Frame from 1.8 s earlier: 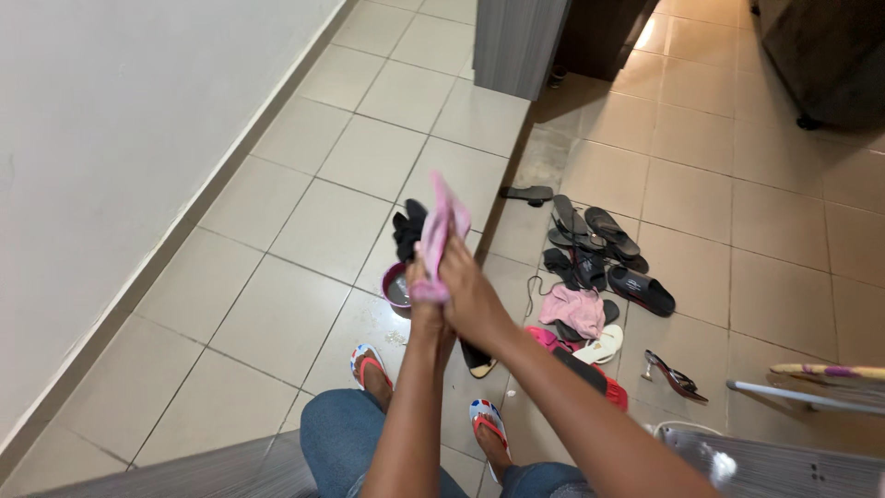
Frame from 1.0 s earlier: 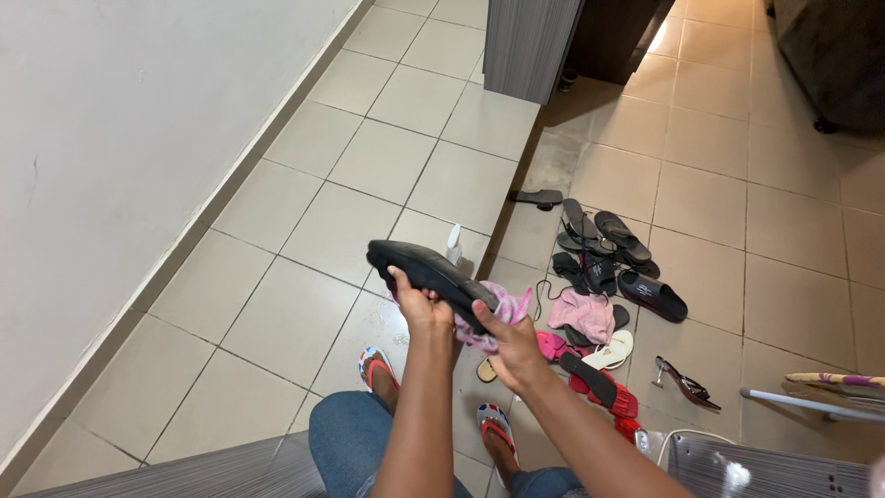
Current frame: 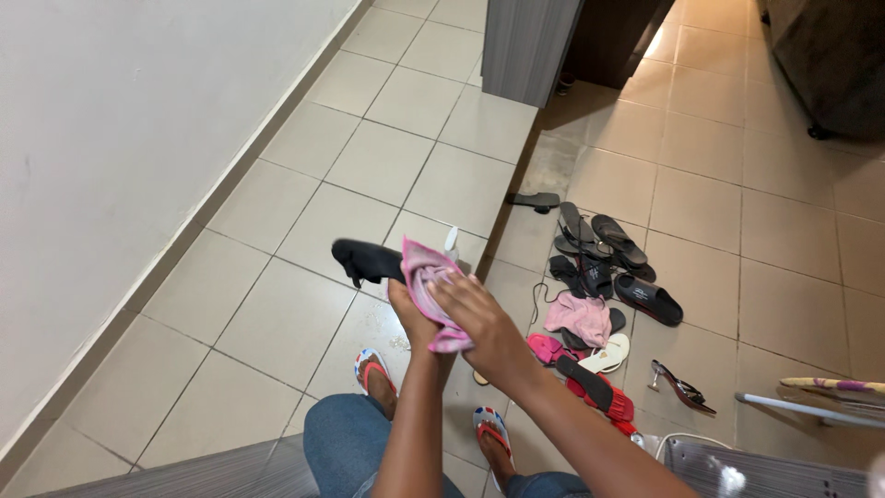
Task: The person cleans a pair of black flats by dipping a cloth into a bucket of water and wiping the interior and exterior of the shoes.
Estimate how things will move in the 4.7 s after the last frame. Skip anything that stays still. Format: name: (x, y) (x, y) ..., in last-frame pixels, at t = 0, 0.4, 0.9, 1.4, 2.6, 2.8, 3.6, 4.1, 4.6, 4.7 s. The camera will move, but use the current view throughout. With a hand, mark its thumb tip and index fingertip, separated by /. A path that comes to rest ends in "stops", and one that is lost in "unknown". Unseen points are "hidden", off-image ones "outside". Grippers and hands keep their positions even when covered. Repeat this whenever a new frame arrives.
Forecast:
black flat shoe with bow: (387, 264) (415, 283) (443, 301) (444, 292) (374, 268) (351, 261) (398, 285) (398, 291) (400, 293) (406, 289)
pink cleaning cloth: (430, 288) (450, 310) (540, 272) (491, 271) (460, 302) (444, 311) (477, 295) (471, 285) (484, 296) (499, 307)
left hand: (404, 266)/(421, 269) (444, 270)/(457, 277) (439, 276)/(451, 278) (417, 271)/(429, 273) (412, 264)/(419, 282) (390, 260)/(395, 272) (416, 279)/(424, 289) (410, 285)/(421, 297) (408, 281)/(426, 290) (395, 277)/(413, 289)
right hand: (440, 335)/(433, 282) (457, 339)/(464, 302) (528, 293)/(528, 283) (470, 262)/(455, 264) (454, 322)/(462, 293) (451, 336)/(445, 303) (497, 284)/(487, 302) (457, 289)/(451, 278) (463, 293)/(484, 319) (497, 272)/(506, 309)

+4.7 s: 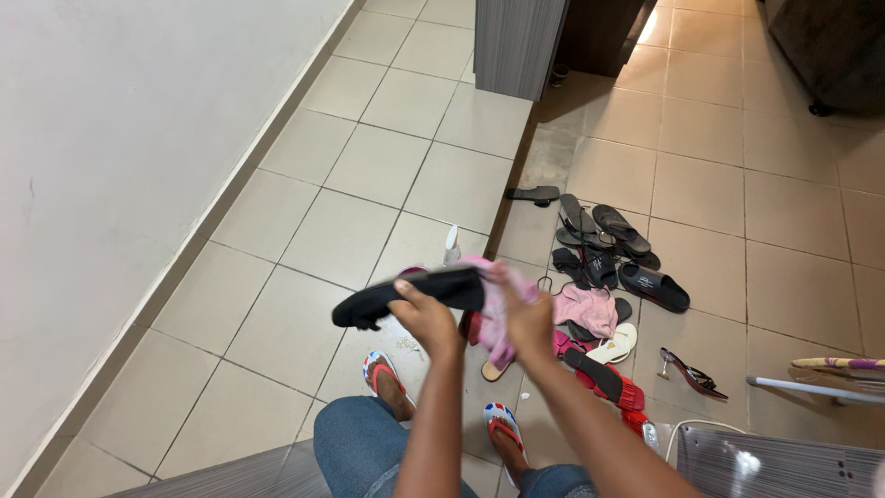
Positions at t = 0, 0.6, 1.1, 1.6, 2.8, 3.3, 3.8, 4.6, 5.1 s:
black flat shoe with bow: (408, 290) (386, 264) (442, 283) (432, 270) (411, 257) (457, 248) (441, 264) (455, 268) (476, 330)
pink cleaning cloth: (501, 304) (466, 270) (519, 270) (502, 294) (517, 296) (499, 341) (504, 364) (417, 258) (465, 226)
left hand: (397, 279)/(416, 290) (424, 267)/(441, 284) (443, 272)/(467, 271) (406, 262)/(425, 266) (375, 243)/(391, 233) (432, 267)/(447, 276) (383, 249)/(457, 241) (423, 266)/(461, 263) (423, 251)/(475, 259)
right hand: (497, 269)/(509, 306) (468, 318)/(464, 282) (526, 265)/(519, 260) (501, 275)/(515, 275) (522, 326)/(512, 288) (506, 305)/(495, 307) (487, 318)/(492, 347) (415, 301)/(402, 275) (445, 246)/(446, 257)

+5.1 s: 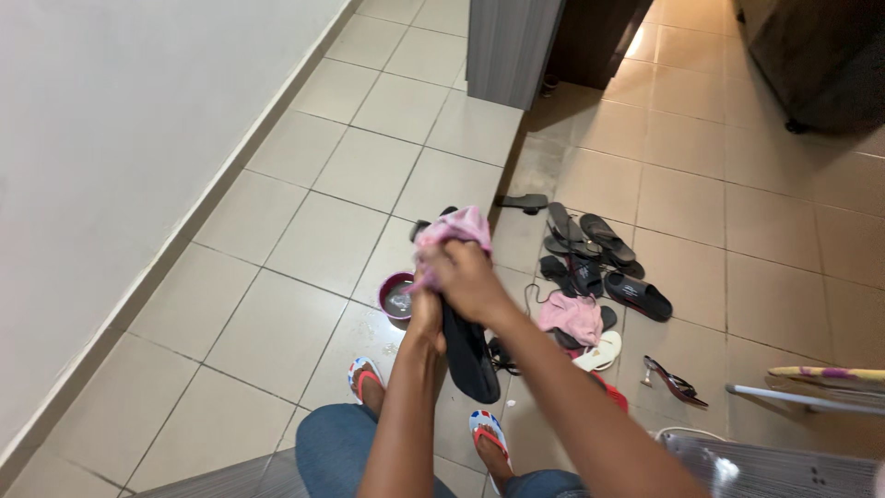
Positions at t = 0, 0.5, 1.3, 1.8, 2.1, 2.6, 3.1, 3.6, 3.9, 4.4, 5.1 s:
black flat shoe with bow: (465, 339) (466, 317) (448, 309) (431, 281) (437, 301) (462, 290) (445, 272) (415, 227) (434, 239) (410, 254) (433, 280)
pink cleaning cloth: (456, 235) (501, 246) (483, 243) (471, 316) (468, 264) (480, 272) (464, 262) (426, 262) (454, 224) (444, 295) (447, 249)
left hand: (414, 260)/(465, 268) (430, 265)/(491, 291) (413, 269)/(459, 275) (380, 263)/(431, 256) (401, 257)/(453, 256) (425, 253)/(463, 256) (408, 240)/(439, 243) (372, 214)/(409, 214) (389, 207)/(422, 215) (367, 234)/(405, 246) (391, 246)/(422, 252)
right hand: (436, 255)/(436, 265) (509, 211)/(512, 228) (476, 289)/(469, 251) (505, 293)/(494, 286) (480, 338)/(468, 302) (459, 285)/(458, 282) (439, 272)/(444, 271) (417, 284)/(404, 265) (423, 240)/(423, 239) (449, 337)/(426, 299) (431, 280)/(436, 272)

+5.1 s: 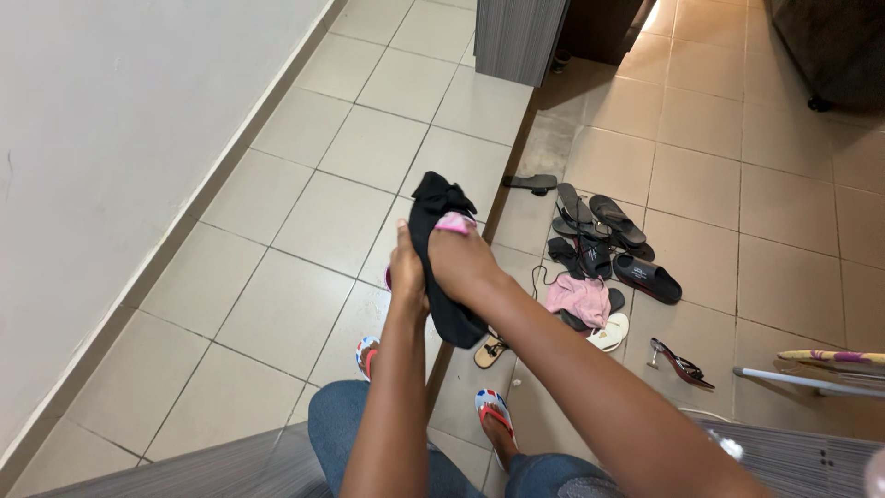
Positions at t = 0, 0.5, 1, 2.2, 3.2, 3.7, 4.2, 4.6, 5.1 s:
black flat shoe with bow: (440, 256) (424, 247) (439, 260) (445, 259) (455, 229) (458, 248) (462, 243) (451, 274) (392, 277)
pink cleaning cloth: (455, 224) (453, 283) (451, 261) (478, 253) (439, 242) (466, 288) (464, 276) (451, 231) (386, 303)
left hand: (398, 221)/(429, 227) (376, 228)/(420, 219) (399, 233)/(440, 223) (402, 237)/(439, 226) (416, 229)/(442, 248) (414, 223)/(447, 247) (420, 234)/(456, 230) (418, 245)/(448, 251) (360, 285)/(387, 281)
right hand: (438, 255)/(443, 248) (478, 329)/(463, 322) (467, 255)/(449, 236) (483, 277)/(466, 267) (412, 239)/(442, 251) (433, 306)/(451, 294) (459, 257)/(458, 234) (469, 264)/(459, 220) (436, 326)/(411, 320)

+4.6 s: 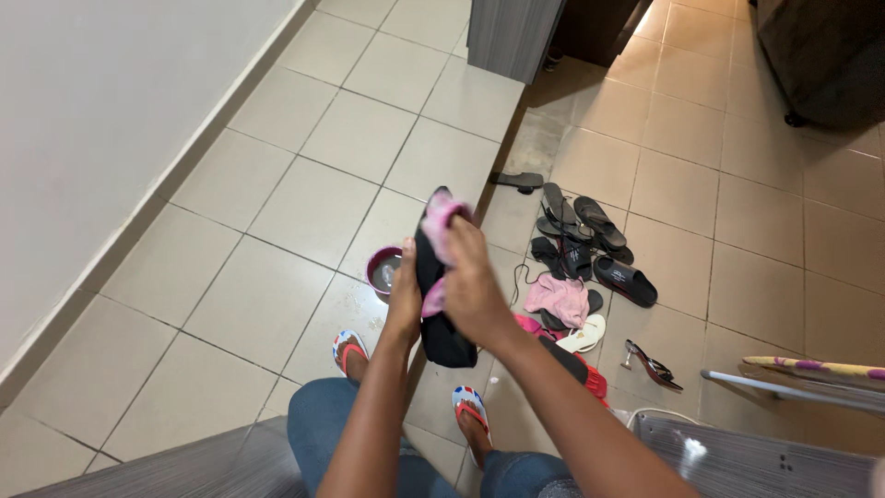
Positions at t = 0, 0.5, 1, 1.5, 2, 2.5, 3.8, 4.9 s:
black flat shoe with bow: (437, 277) (374, 275) (346, 280) (352, 259) (361, 285) (361, 286) (372, 291) (368, 290)
pink cleaning cloth: (441, 235) (368, 304) (408, 254) (403, 265) (407, 270) hidden (405, 264) hidden
left hand: (404, 245)/(435, 252) (340, 282)/(369, 279) (313, 287)/(334, 280) (315, 248)/(346, 263) (329, 267)/(341, 289) (333, 269)/(344, 291) (339, 268)/(354, 290) (335, 268)/(351, 289)
right hand: (458, 270)/(450, 224) (420, 330)/(394, 324) (420, 257)/(413, 250) (394, 289)/(392, 270) (405, 259)/(406, 266) (398, 285)/(401, 266) (406, 253)/(395, 256) (392, 253)/(395, 263)

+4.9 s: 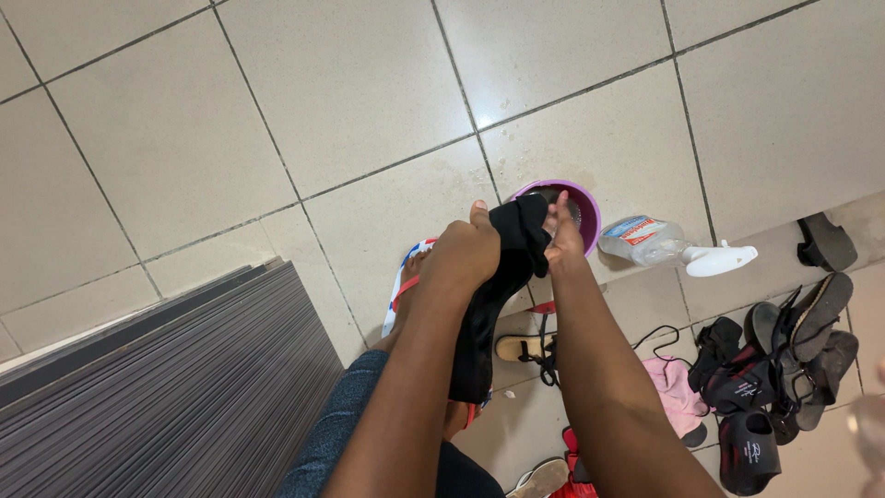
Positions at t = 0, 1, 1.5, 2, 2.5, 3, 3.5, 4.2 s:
pink cleaning cloth: hidden (559, 226) (570, 239) (570, 220) hidden hidden hidden (574, 258)
right hand: (564, 195)/(552, 211) (574, 208)/(560, 211) (590, 215)/(578, 222) (573, 201)/(562, 204) (569, 199)/(547, 221) (554, 207)/(543, 228) (562, 211)/(548, 228) (586, 238)/(582, 229)

